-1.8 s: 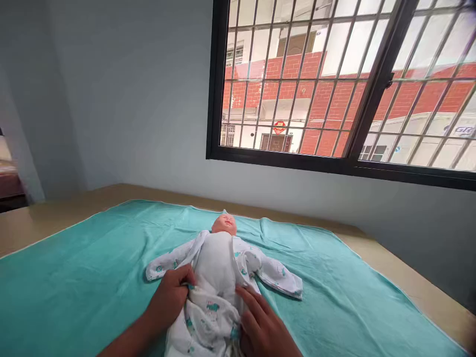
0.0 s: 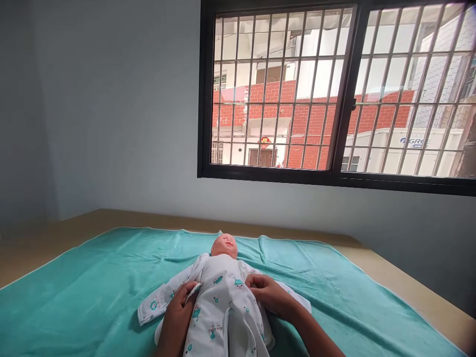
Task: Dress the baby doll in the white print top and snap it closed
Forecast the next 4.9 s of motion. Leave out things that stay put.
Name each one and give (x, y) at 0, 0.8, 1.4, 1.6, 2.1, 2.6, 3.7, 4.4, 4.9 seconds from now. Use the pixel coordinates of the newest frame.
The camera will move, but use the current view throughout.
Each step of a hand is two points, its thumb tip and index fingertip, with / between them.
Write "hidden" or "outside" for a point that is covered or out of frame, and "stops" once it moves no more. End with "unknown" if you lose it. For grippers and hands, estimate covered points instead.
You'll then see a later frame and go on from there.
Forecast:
white print baby pants: (219, 317) (217, 319) (221, 323) (222, 328) (222, 319) (225, 290) (218, 306) (214, 328) (216, 324)
left hand: (199, 287)/(200, 286) (198, 289)/(199, 297) (199, 292)/(200, 293) (197, 294)/(196, 293) (197, 289)/(199, 290) unknown
right hand: (245, 292)/(246, 294) (243, 333)/(248, 323) (252, 305)/(264, 305) (252, 308)/(260, 305) (248, 301)/(249, 308) (244, 310)/(244, 304) (242, 271)/(245, 282) (240, 285)/(248, 293) (240, 297)/(249, 300)

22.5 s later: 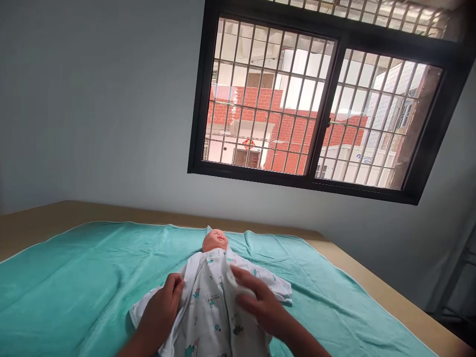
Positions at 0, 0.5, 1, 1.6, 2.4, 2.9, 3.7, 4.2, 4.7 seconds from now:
white print baby top: (242, 280) (238, 274) (232, 278) (225, 279) (228, 276) (230, 278) (232, 284) (211, 266) (224, 263)
left hand: (180, 280)/(181, 288) (194, 276)/(192, 283) (230, 253)/(231, 254) (196, 270)/(197, 269) (201, 283)/(204, 263) (212, 257)/(216, 257) (205, 266)/(207, 267) (206, 267)/(202, 261) (205, 252)/(202, 247)
right hand: (239, 301)/(234, 291) (233, 298)/(230, 297) (230, 304)/(231, 306) (233, 305)/(231, 307) (234, 306)/(231, 308) (227, 348)/(225, 319) (232, 263)/(229, 262) unknown

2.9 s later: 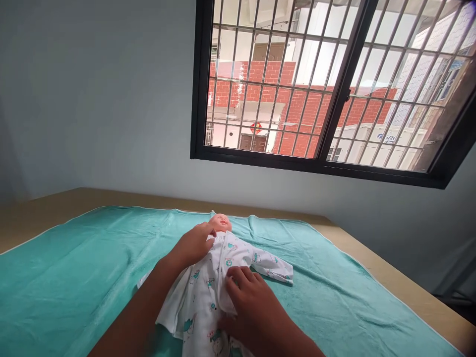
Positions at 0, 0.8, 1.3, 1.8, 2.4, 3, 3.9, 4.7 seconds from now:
white print baby top: (229, 260) (231, 265) (212, 248) (225, 246) (231, 260) (227, 277) stops
left hand: (212, 240)/(216, 240) (205, 248)/(207, 249) (207, 249)/(203, 243) (206, 235)/(204, 230) (199, 242)/(195, 241) (230, 237)/(235, 235) (220, 235)/(220, 239) (222, 232)/(221, 231)
right hand: (224, 321)/(223, 296) (231, 246)/(229, 244) unknown

